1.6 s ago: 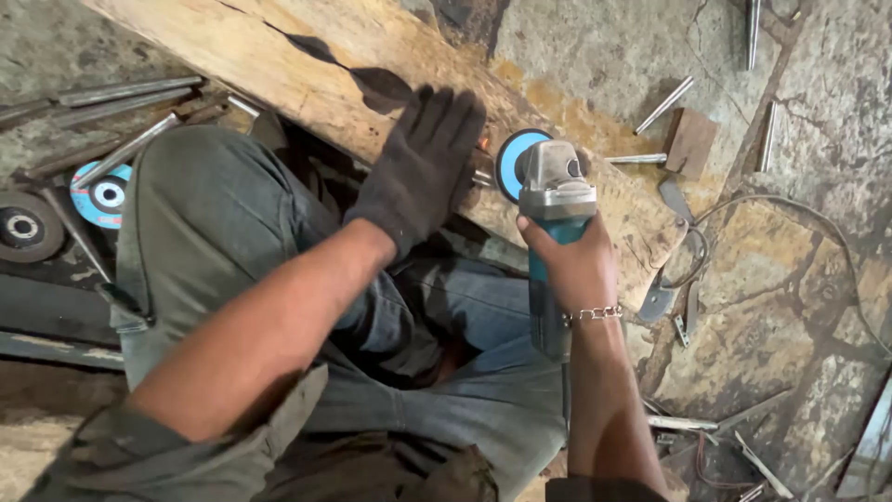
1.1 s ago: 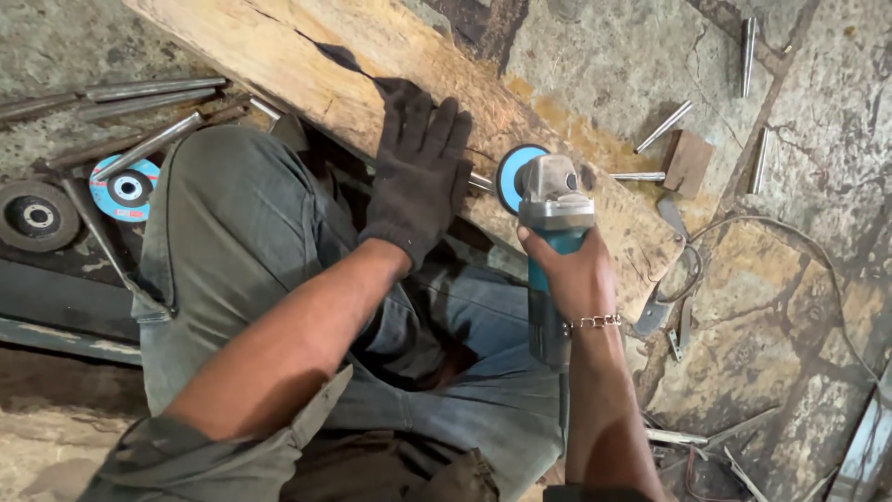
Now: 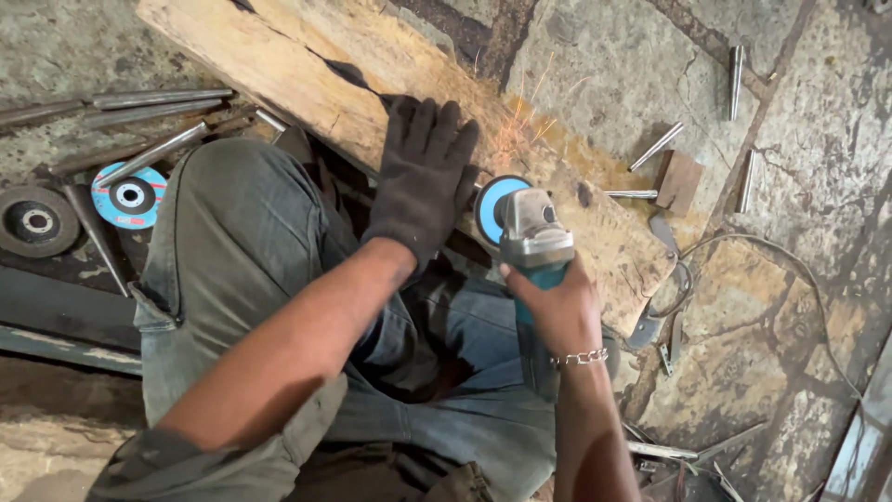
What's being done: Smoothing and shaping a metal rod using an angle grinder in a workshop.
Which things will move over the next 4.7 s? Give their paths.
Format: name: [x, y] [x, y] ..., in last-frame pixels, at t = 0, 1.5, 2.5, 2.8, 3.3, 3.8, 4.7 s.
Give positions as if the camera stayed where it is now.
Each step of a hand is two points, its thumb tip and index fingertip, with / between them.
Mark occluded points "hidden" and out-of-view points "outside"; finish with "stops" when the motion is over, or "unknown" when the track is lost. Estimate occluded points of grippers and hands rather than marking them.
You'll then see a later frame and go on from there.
teal angle grinder with blue disc: [537, 268] [554, 299] [575, 341] [557, 342] [589, 374] [599, 373] [607, 376]
tapered steel rod: [475, 187] [498, 193] [468, 210] [453, 204] [595, 362] [694, 491] outside
left hand: [473, 167]/[471, 122] [469, 212]/[475, 184] [446, 194]/[466, 168] [439, 219]/[422, 214] [576, 422]/[575, 357] outside/[664, 430] outside/[675, 455]
right hand: [506, 272]/[552, 252] [533, 296]/[549, 289] [574, 344]/[567, 325] [552, 346]/[552, 325] [607, 404]/[570, 342] [612, 408]/[595, 338] [612, 409]/[595, 335]

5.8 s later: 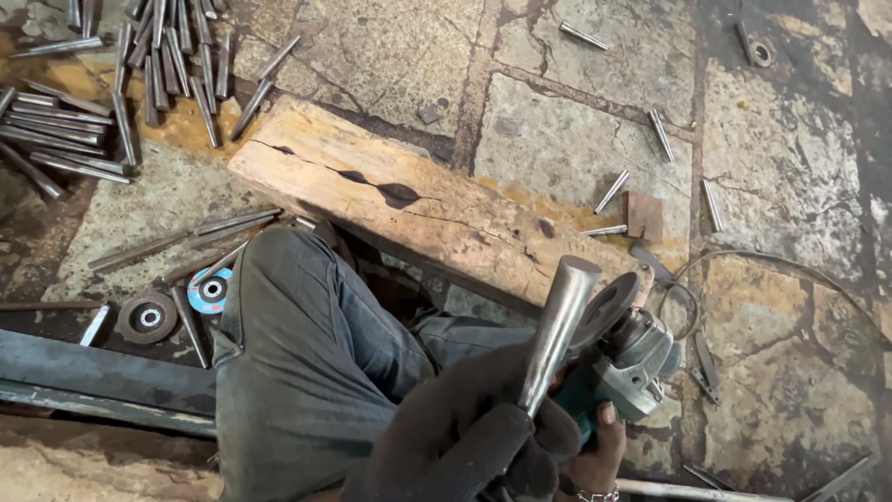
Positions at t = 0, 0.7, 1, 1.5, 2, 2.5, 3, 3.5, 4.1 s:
teal angle grinder with blue disc: [610, 381] [604, 378] [608, 379] [603, 380] [602, 374] [597, 379] stops
tapered steel rod: [551, 349] [535, 359] [527, 358] [525, 360] [504, 341] [482, 334] [471, 326] [479, 327] [486, 338]
left hand: [507, 417]/[539, 356] [491, 402]/[538, 360] [489, 398]/[538, 357] [504, 422]/[541, 354] [493, 394]/[523, 334] [490, 369]/[507, 326] [474, 349]/[494, 327] [487, 368]/[498, 322] [487, 378]/[510, 329]
right hand: [613, 404]/[584, 370] [606, 403]/[572, 370] [605, 405]/[568, 367] [606, 405]/[568, 363] [602, 405]/[569, 358] [599, 404]/[575, 355] [599, 403]/[570, 359] [597, 400]/[575, 353] [597, 405]/[573, 360]

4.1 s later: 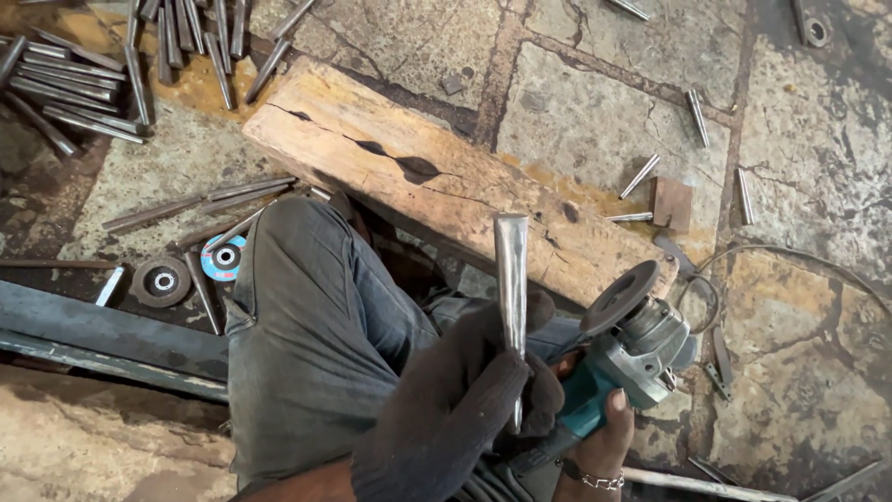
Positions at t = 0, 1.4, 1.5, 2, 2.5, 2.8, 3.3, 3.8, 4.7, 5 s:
teal angle grinder with blue disc: [613, 367] [612, 366] [611, 366] [607, 350] [599, 308] [605, 296] [591, 281] [569, 261] [569, 250] [564, 270]
tapered steel rod: [513, 318] [519, 313] [516, 307] [502, 235] [508, 230] [511, 229] [508, 224] [504, 216] [503, 222] [511, 210]
left hand: [513, 361]/[538, 310] [512, 358]/[526, 321] [512, 350]/[525, 317] [472, 237]/[476, 239] [486, 224]/[503, 209] [482, 219]/[505, 206] [495, 190]/[490, 152] [496, 195]/[493, 162] [496, 214]/[495, 174] [500, 178]/[499, 144]
right hand: [617, 391]/[593, 344] [614, 390]/[586, 343] [616, 390]/[585, 344] [614, 366]/[591, 335] [585, 306]/[592, 305] [582, 294]/[597, 292] [562, 278]/[594, 277] [539, 258]/[586, 253] [541, 250]/[584, 241] [535, 277]/[584, 262]

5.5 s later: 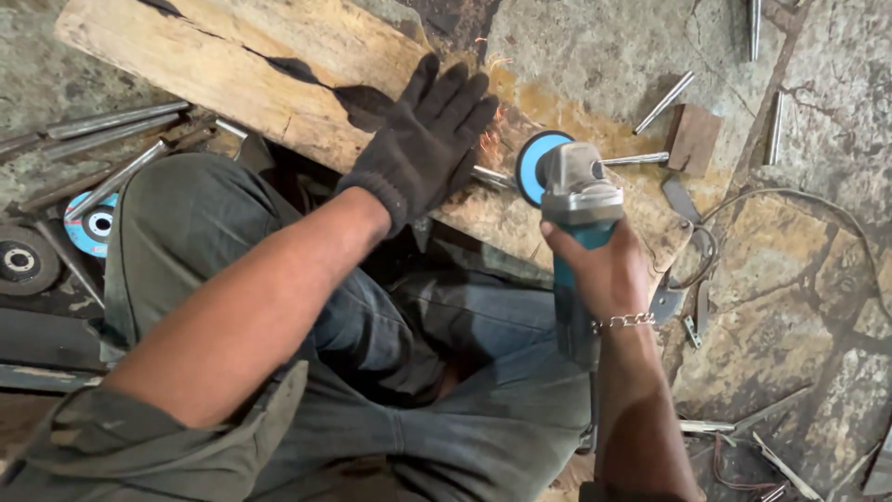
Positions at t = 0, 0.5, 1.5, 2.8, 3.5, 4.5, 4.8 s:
teal angle grinder with blue disc: [578, 230] [588, 265] [552, 260] [568, 257] [560, 267] [583, 264] [574, 263]
left hand: [460, 141]/[473, 88] [496, 136]/[493, 74] [501, 115]/[514, 55] [488, 138]/[508, 79] [495, 113]/[511, 59] [489, 147]/[503, 87] [464, 133]/[458, 74]
right hand: [546, 231]/[586, 217] [556, 265]/[597, 247] [519, 275]/[575, 244] [534, 265]/[588, 244] [528, 279]/[581, 258] [546, 269]/[601, 249] [540, 271]/[597, 250]

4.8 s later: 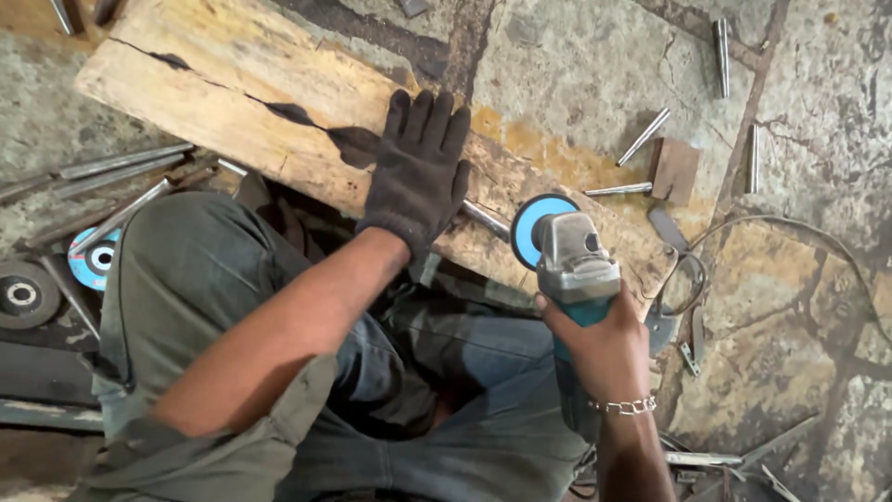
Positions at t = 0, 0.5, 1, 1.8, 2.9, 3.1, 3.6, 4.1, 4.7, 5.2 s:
teal angle grinder with blue disc: [574, 293] [543, 276] [544, 269] [580, 319] [554, 287] [551, 285] [550, 265] [568, 312] [550, 293] [518, 275]
tapered steel rod: [477, 212] [470, 206] [489, 181] [486, 216] [466, 212] [476, 198] [489, 168] [494, 192] [451, 224] [448, 197]
left hand: [465, 169]/[458, 115] [471, 164]/[472, 108] [493, 142]/[468, 140] [472, 216]/[501, 174] [455, 176]/[457, 119] [475, 155]/[469, 101] [490, 111]/[495, 67] [497, 148]/[504, 102] [442, 160]/[437, 101] [445, 130]/[442, 76]
right hand: [542, 301]/[596, 279] [510, 289]/[564, 265] [512, 286]/[564, 265] [546, 325]/[598, 303] [524, 294]/[575, 271] [519, 295]/[572, 272] [518, 277]/[570, 258] [534, 320]/[589, 295] [517, 304]/[572, 281] [485, 288]/[540, 263]

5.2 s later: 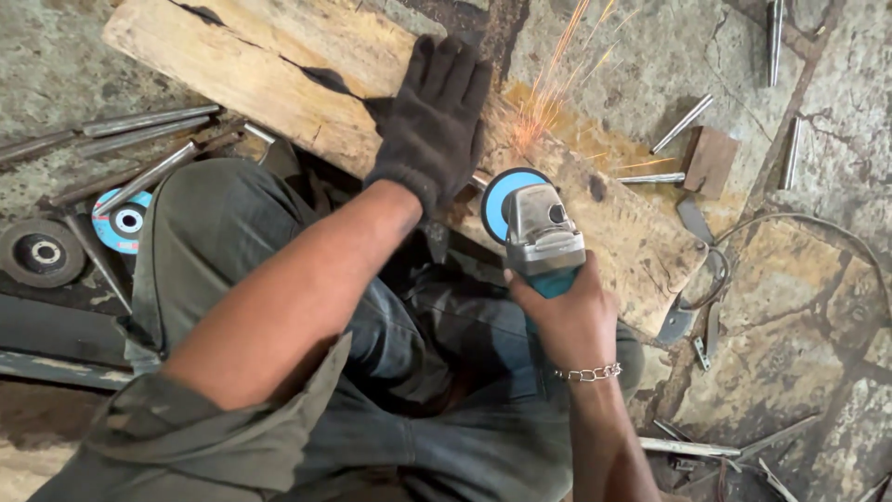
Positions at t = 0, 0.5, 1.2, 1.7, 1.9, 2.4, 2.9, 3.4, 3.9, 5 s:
teal angle grinder with blue disc: [544, 265] [551, 251] [579, 378] [609, 404] [624, 397] [605, 314] [553, 251] [558, 234] [559, 238] [580, 309]
tapered steel rod: [478, 181] [485, 161] [533, 181] [505, 203] [508, 205] [493, 196] [481, 183] [497, 146] [516, 132] [471, 184]
left hand: [481, 112]/[483, 56] [504, 99]/[482, 105] [536, 180]/[534, 145] [500, 172]/[479, 153] [487, 180]/[476, 162] [485, 145]/[482, 85] [472, 162]/[474, 104] [513, 92]/[490, 87] [538, 63]/[491, 84] [426, 144]/[447, 143]
right hand: [510, 276]/[566, 255] [513, 259]/[573, 238] [580, 383]/[559, 363] [613, 414]/[588, 379] [616, 405]/[603, 377] [575, 323]/[609, 305] [526, 250]/[572, 241] [526, 244]/[576, 221] [527, 256]/[580, 229] [547, 313]/[596, 288]

